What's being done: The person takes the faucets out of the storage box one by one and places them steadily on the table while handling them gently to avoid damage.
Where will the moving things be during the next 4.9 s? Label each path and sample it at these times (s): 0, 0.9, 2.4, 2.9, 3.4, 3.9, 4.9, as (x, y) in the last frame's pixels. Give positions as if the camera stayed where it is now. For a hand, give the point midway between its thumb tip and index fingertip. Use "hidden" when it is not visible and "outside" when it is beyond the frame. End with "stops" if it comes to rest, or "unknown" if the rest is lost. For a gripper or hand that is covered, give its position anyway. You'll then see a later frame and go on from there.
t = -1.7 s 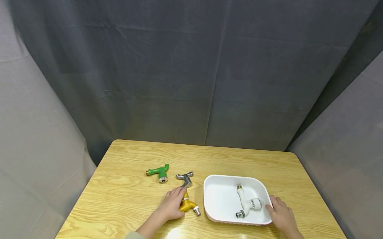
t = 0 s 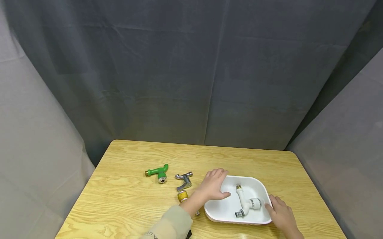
white faucet: (246, 204) (246, 204) (243, 204) (242, 204) (240, 203) (240, 202) (240, 197)
left hand: (234, 180) (249, 194) (247, 206) (245, 206) (244, 207) (244, 206) (245, 201)

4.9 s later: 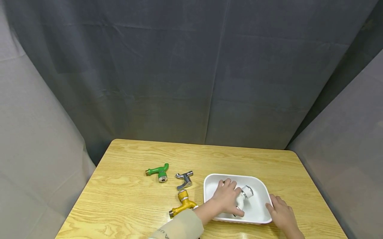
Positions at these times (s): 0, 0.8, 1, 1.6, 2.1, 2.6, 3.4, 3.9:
white faucet: (241, 197) (224, 189) (216, 187) (195, 186) (174, 189) (162, 194) (160, 196) (160, 196)
left hand: (245, 201) (230, 191) (223, 188) (203, 187) (183, 190) (172, 195) (169, 197) (169, 198)

